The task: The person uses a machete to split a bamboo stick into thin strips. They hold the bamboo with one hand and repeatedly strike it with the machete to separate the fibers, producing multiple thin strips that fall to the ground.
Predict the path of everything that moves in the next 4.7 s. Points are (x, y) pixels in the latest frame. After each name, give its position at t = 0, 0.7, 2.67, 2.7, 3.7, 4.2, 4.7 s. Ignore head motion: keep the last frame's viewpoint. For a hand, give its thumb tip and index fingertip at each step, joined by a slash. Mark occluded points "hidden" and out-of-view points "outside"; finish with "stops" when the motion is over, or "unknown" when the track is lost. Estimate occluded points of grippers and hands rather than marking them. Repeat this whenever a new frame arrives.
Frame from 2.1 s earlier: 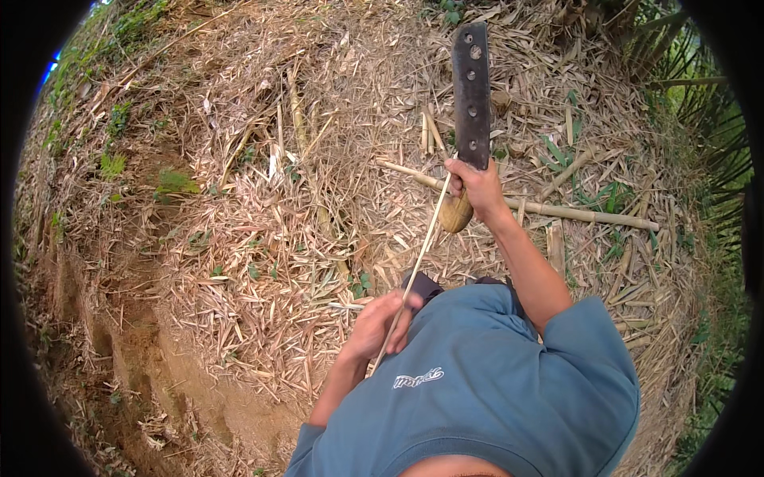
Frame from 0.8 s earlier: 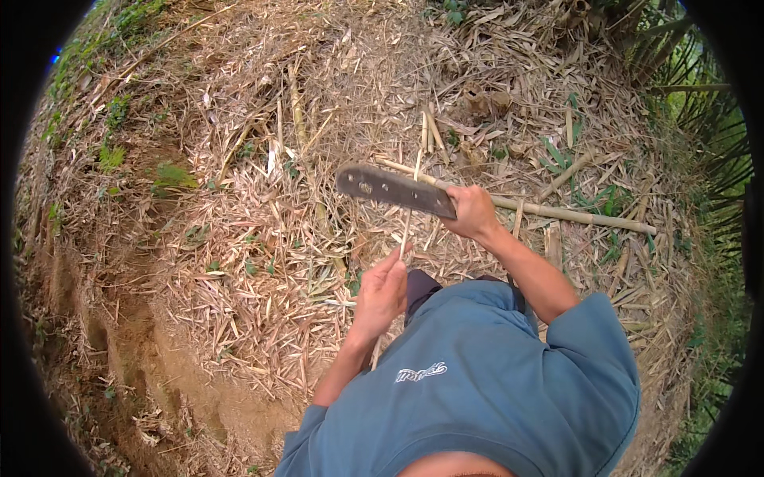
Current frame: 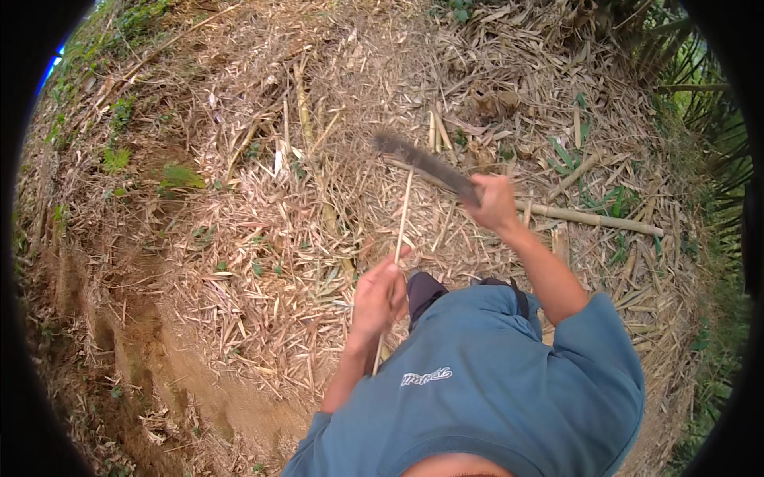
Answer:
machete with perforated blade: (437, 171) (424, 186) (394, 211) (403, 183) (399, 224) (424, 160) (459, 131)
left hand: (394, 266)/(408, 252) (402, 270)/(410, 254) (396, 272)/(407, 258) (398, 274)/(409, 258) (397, 254)/(405, 239) (409, 274)/(413, 250) (394, 275)/(402, 251)
right hand: (458, 194)/(466, 194) (454, 217)/(462, 213) (438, 219)/(448, 219) (442, 213)/(450, 213) (444, 226)/(453, 217) (454, 197)/(462, 196) (469, 171)/(472, 176)

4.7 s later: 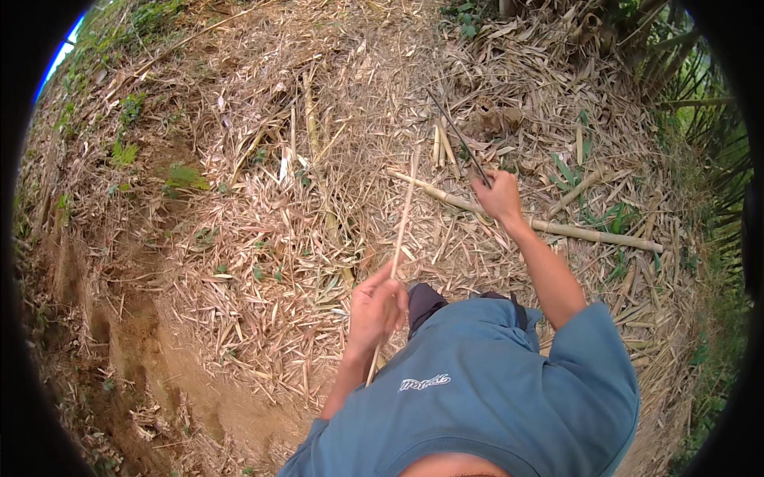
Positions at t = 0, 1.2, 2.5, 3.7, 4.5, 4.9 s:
machete with perforated blade: (463, 143) (448, 155) (455, 152) (400, 263) (435, 196) (416, 211)
thin bamboo strip: (396, 258) (390, 267) (393, 273) (396, 267) (404, 282) (400, 264)
left hand: (395, 278)/(403, 256) (386, 286)/(398, 265) (386, 292)/(397, 266) (392, 284)/(397, 291) (401, 289)/(414, 270) (394, 286)/(405, 262)
right hand: (472, 183)/(474, 188) (466, 192)/(471, 193) (467, 190)/(471, 190) (442, 240)/(447, 238) (461, 218)/(470, 216) (452, 215)/(462, 209)

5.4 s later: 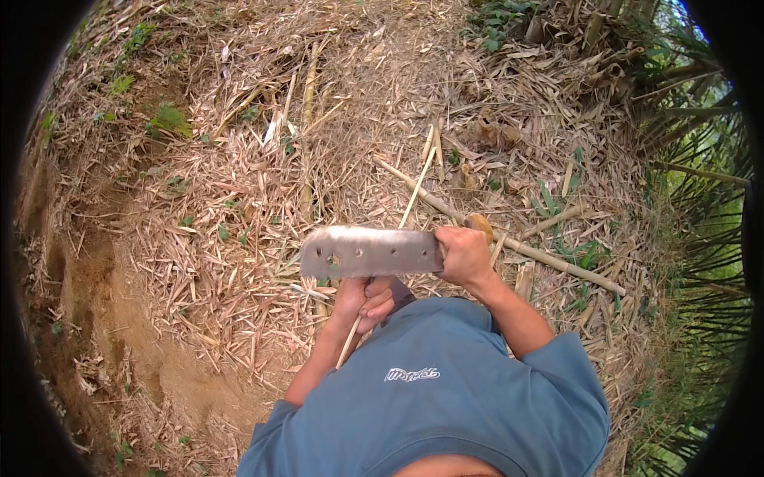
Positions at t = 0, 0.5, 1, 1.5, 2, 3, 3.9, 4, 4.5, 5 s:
machete with perforated blade: (387, 252) (464, 157) (393, 224) (434, 170) (485, 147) (536, 143) (412, 267) (418, 247) (446, 196) (468, 162)
thin bamboo strip: (389, 253) (383, 268) (384, 261) (391, 270) (414, 254) (417, 263) (422, 233) (426, 227) (421, 246) (410, 274)
left hand: (374, 265)/(391, 256) (369, 283)/(390, 262) (376, 268)/(395, 257) (383, 287)/(400, 268) (410, 266)/(419, 242) (396, 296)/(411, 281) (412, 284)/(414, 290) (413, 280)/(422, 282) (406, 286)/(419, 268) (394, 308)/(408, 291)
right hand: (432, 244)/(443, 239) (472, 195)/(479, 195) (435, 236)/(440, 230) (453, 202)/(459, 202) (462, 180)/(461, 197) (495, 180)/(498, 191) (450, 248)/(462, 247) (461, 231)/(471, 235) (468, 213)/(476, 215) (479, 199)/(489, 204)

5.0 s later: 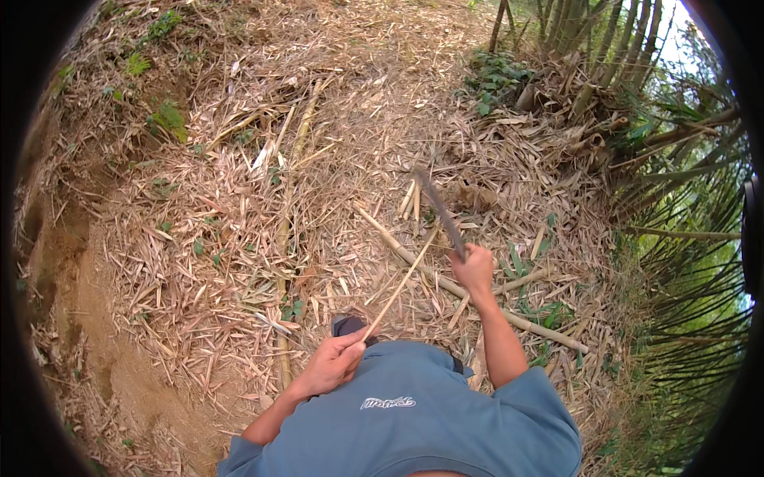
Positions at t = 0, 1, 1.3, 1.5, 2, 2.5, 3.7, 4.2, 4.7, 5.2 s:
machete with perforated blade: (445, 219) (388, 291) (483, 208) (514, 211) (496, 198) (373, 304) (454, 231) (378, 282) (370, 312) (460, 244)
thin bamboo strip: (382, 314) (385, 295) (382, 331) (383, 330) (393, 322) (379, 300) (383, 322) (365, 310) (367, 311) (376, 336)
left hand: (364, 342)/(378, 329) (370, 328)/(383, 313) (351, 360)/(368, 350) (351, 357)/(372, 353) (387, 329)/(402, 317) (380, 305)/(380, 306) (378, 327)/(388, 315) (368, 323)/(373, 308) (366, 326)/(366, 310) (379, 344)/(381, 325)
right hand: (452, 254)/(460, 260) (427, 285)/(434, 282) (471, 241)/(472, 253) (493, 229)/(482, 243) (463, 231)/(460, 243) (413, 298)/(425, 298) (456, 262)/(459, 264) (412, 294)/(416, 290) (407, 304)/(414, 300) (452, 274)/(454, 280)

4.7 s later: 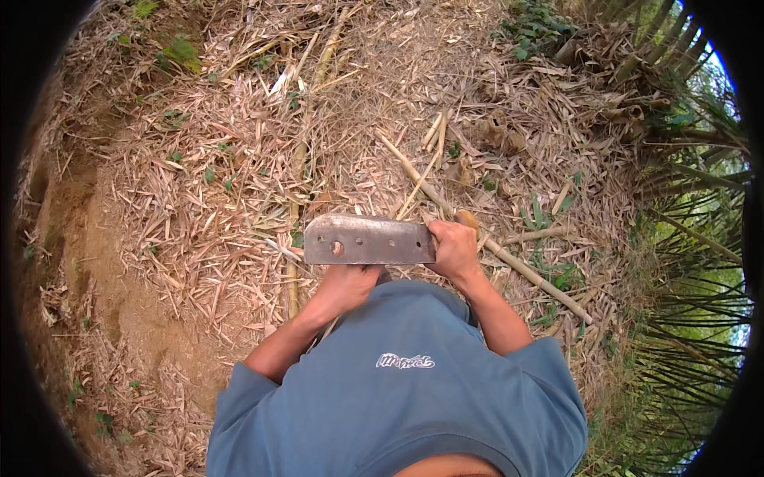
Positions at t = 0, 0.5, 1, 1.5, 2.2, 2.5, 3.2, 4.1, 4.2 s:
machete with perforated blade: (384, 242) (490, 179) (427, 201) (429, 196) (478, 177) (456, 175) (397, 150) (305, 217) (306, 227)
thin bamboo strip: (382, 241) (390, 270) (395, 250) (391, 253) (284, 265) (361, 347) (319, 320) (299, 240) (301, 239)
left hand: (380, 258)/(381, 240) (393, 280)/(397, 258) (398, 261)/(406, 247) (390, 262)/(399, 245) (288, 267)/(297, 262) (352, 336)/(363, 338) (310, 316)/(321, 312) (298, 252)/(310, 243) (300, 250)/(310, 241)
right hand: (426, 237)/(434, 234) (477, 211)/(479, 218) (446, 231)/(460, 232) (448, 228)/(454, 223) (490, 213)/(499, 216) (482, 193)/(499, 193) (427, 172)/(442, 171) (350, 203)/(352, 194) (350, 206)/(352, 198)

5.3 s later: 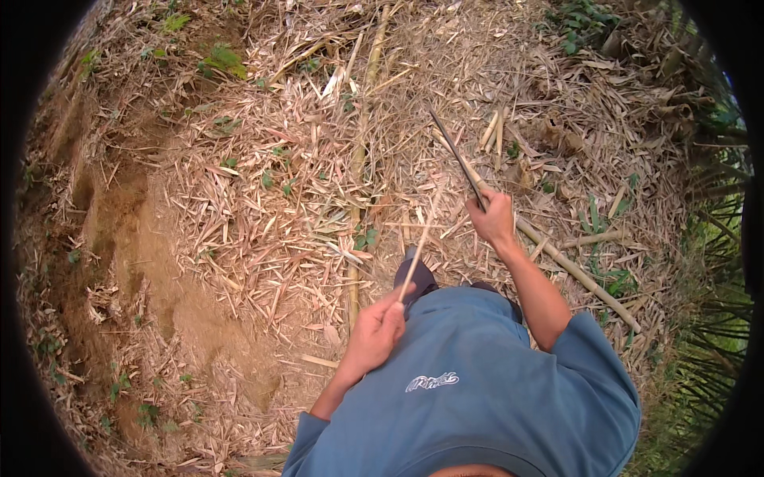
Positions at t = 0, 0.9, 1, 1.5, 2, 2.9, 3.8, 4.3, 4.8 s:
machete with perforated blade: (462, 165) (433, 190) (458, 168) (498, 142) (416, 239) (429, 210) (406, 260) (443, 207) (469, 187)
thin bamboo strip: (403, 290) (390, 304) (392, 296) (424, 291) (417, 263) (408, 281) (400, 269) (409, 287) (407, 285)
left hand: (401, 308)/(410, 286) (383, 314)/(398, 290) (381, 316)/(397, 294) (410, 303)/(430, 285) (408, 267)/(426, 266) (402, 289)/(420, 268) (391, 285)/(407, 265) (400, 301)/(412, 274) (396, 301)/(411, 275)
right hand: (467, 200)/(472, 205) (463, 215)/(472, 220) (470, 206)/(477, 214) (476, 188)/(476, 207) (466, 247)/(473, 244) (469, 231)/(475, 232) (457, 254)/(461, 252) (476, 238)/(482, 232) (484, 223)/(490, 227)

